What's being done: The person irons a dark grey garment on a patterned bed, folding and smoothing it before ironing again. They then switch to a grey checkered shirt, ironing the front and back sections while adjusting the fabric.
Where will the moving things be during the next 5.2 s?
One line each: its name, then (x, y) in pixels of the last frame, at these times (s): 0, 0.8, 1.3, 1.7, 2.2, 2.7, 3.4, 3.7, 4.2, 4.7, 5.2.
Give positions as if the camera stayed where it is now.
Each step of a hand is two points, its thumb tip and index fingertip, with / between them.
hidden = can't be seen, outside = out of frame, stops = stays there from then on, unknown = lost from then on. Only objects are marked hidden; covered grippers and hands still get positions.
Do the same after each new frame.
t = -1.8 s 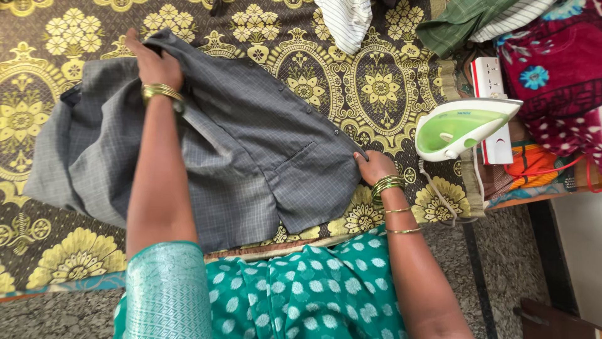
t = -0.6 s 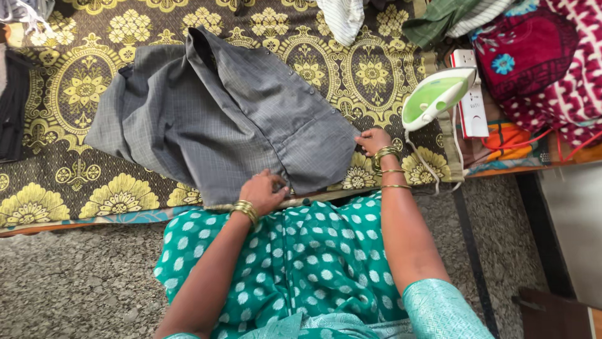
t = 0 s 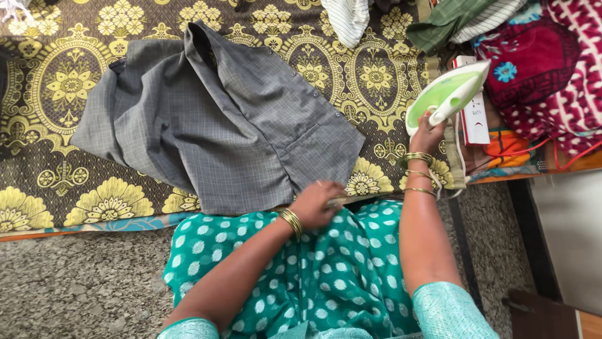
green and white iron: (444, 96) (320, 139) (328, 164) (318, 168) (284, 128) (312, 166) (308, 117) (319, 163) (318, 128) (313, 163) (352, 139)
left hand: (333, 208)/(343, 196) (301, 184)/(301, 161) (286, 166)/(268, 141) (273, 151)/(266, 137) (263, 152)/(255, 140) (264, 151)/(258, 141) (266, 154)/(261, 143) (268, 152)/(261, 141) (269, 149)/(262, 141) (272, 150)/(265, 140) (269, 147)/(265, 137)
right hand: (426, 111)/(434, 110) (318, 126)/(337, 126) (327, 152)/(343, 149) (315, 159)/(334, 156) (279, 116)/(298, 113) (310, 153)/(331, 148) (306, 98)/(325, 101) (317, 141)/(332, 153) (321, 98)/(321, 110) (323, 131)/(321, 140) (370, 103)/(369, 111)

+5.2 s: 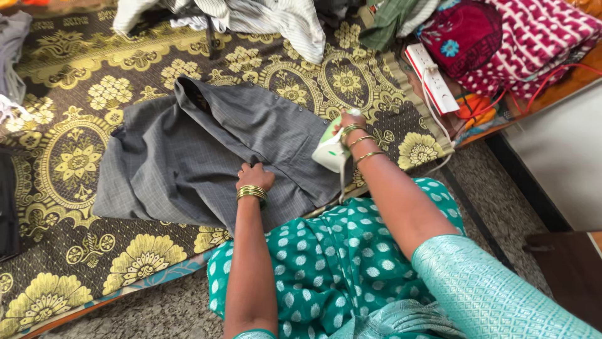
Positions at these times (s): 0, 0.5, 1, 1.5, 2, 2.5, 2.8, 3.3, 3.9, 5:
grey checkered vest: (216, 155) (211, 156) (213, 158) (221, 152) (224, 168) (221, 171) (229, 166) (224, 174) (226, 185) (217, 157)
green and white iron: (337, 143) (340, 160) (348, 155) (316, 151) (299, 142) (293, 143) (291, 139) (273, 136) (243, 117) (239, 126)
left hand: (267, 172)/(260, 165) (270, 172)/(262, 165) (270, 169)/(261, 164) (270, 164)/(262, 163) (214, 132)/(199, 116) (187, 147)/(184, 150) (209, 121)/(195, 122) (192, 118)/(187, 113) (198, 129)/(188, 124) (232, 151)/(211, 147)
right hand: (341, 110)/(342, 118) (339, 134)/(340, 145) (341, 131)/(348, 149) (304, 138)/(323, 146) (285, 127)/(303, 135) (281, 133)/(297, 132) (276, 127)/(294, 129) (259, 127)/(276, 128) (226, 101)/(243, 104) (222, 117)/(242, 116)

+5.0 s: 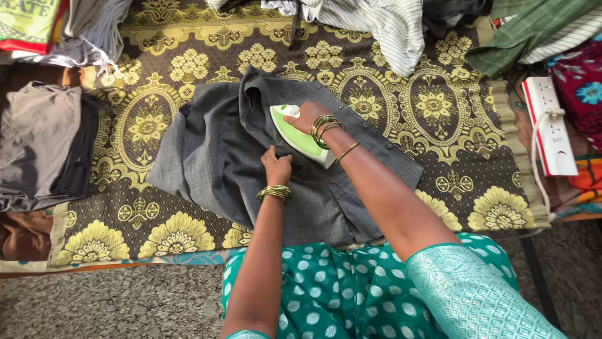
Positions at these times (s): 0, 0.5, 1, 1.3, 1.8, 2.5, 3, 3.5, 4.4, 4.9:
grey checkered vest: (273, 155) (267, 157) (269, 155) (272, 156) (264, 156) (262, 155) (262, 152) (265, 157) (224, 186) (297, 208)
green and white iron: (301, 134) (301, 126) (303, 119) (342, 177) (351, 167) (391, 204) (498, 154) (484, 133) (487, 141) (487, 141)
left hand: (288, 154)/(269, 144) (286, 156)/(266, 148) (284, 155)/(266, 148) (288, 152)/(271, 145) (288, 153)/(279, 144) (291, 152)/(278, 144) (290, 154)/(277, 145) (291, 158)/(277, 148) (281, 153)/(255, 147) (400, 220)/(375, 203)
right hand: (286, 122)/(306, 122) (287, 110)/(307, 113) (286, 102)/(309, 103) (328, 158)/(347, 152) (343, 148)/(363, 145) (386, 189)/(404, 180) (500, 143)/(515, 146) (472, 141)/(489, 136) (337, 276)/(327, 274) (383, 183)/(378, 170)

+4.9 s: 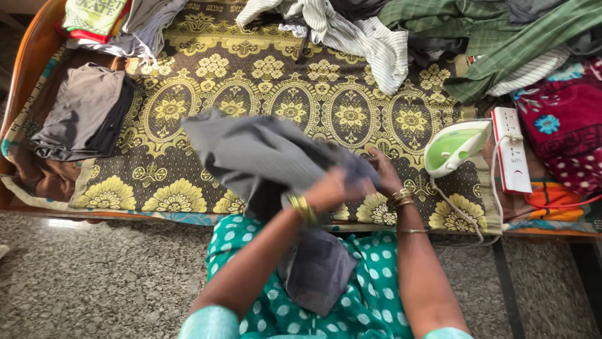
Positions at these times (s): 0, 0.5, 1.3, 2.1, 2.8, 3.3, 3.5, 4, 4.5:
grey checkered vest: (282, 174) (290, 207) (219, 131) (276, 157) (287, 87) (307, 57) (291, 101) (287, 117) (296, 120)
left hand: (358, 186)/(343, 176) (217, 211)/(245, 207) (133, 59)/(130, 43) (301, 141)/(304, 147) (226, 36)/(230, 32) unknown
right hand: (358, 170)/(357, 161) (347, 163)/(346, 156) (354, 133)/(348, 133) (352, 146)/(353, 144) (385, 85)/(389, 92) (395, 90)/(393, 71) (378, 148)/(368, 133) (380, 160)/(397, 156) (392, 174)/(395, 184)

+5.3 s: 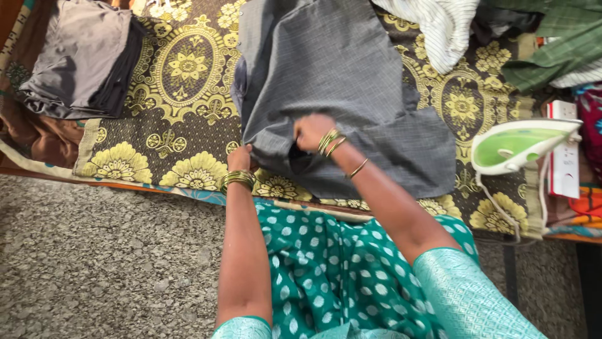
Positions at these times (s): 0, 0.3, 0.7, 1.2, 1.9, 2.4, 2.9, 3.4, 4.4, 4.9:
grey checkered vest: (334, 99) (334, 91) (326, 88) (327, 89) (322, 102) (334, 109) (331, 110) (333, 110) (325, 107) (325, 107)
left hand: (248, 145)/(250, 150) (252, 136)/(254, 144) (260, 131)/(260, 134) (243, 137)/(242, 135) (231, 139)/(227, 145) (306, 130)/(292, 125) (292, 125)/(287, 106) (296, 133)/(283, 107) (341, 168)/(328, 122) (341, 169)/(331, 123)
right hand: (302, 138)/(297, 136) (292, 90)/(287, 92) (304, 99)/(303, 96) (327, 154)/(326, 132) (363, 182)/(363, 175) (425, 158)/(448, 158) (425, 170)/(444, 171) (421, 177)/(436, 176) (380, 159)/(394, 135) (432, 166)/(451, 158)

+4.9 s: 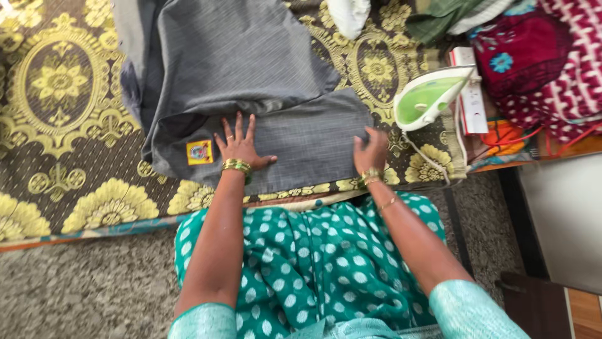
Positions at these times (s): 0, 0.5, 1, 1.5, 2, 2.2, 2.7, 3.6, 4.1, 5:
grey checkered vest: (240, 94) (240, 94) (240, 94) (240, 94) (240, 94) (240, 94) (240, 94) (236, 105) (231, 104) (243, 106)
green and white iron: (431, 97) (429, 94) (352, 138) (353, 146) (343, 140) (341, 150) (318, 150) (241, 148) (218, 155) (248, 183)
left hand: (275, 161)/(252, 114) (272, 162)/(251, 114) (282, 172)/(278, 129) (283, 167)/(269, 123) (278, 160)/(254, 120) (275, 157)/(249, 118) (270, 164)/(246, 121) (168, 160)/(136, 151) (160, 145)/(145, 143) (164, 144)/(145, 145)
right hand: (361, 135)/(377, 125) (422, 105)/(424, 106) (353, 124)/(366, 131) (353, 128)/(365, 134) (343, 120)/(360, 127) (339, 132)/(355, 132) (319, 140)/(333, 130) (244, 145)/(261, 133) (224, 150)/(241, 139) (262, 182)/(275, 168)

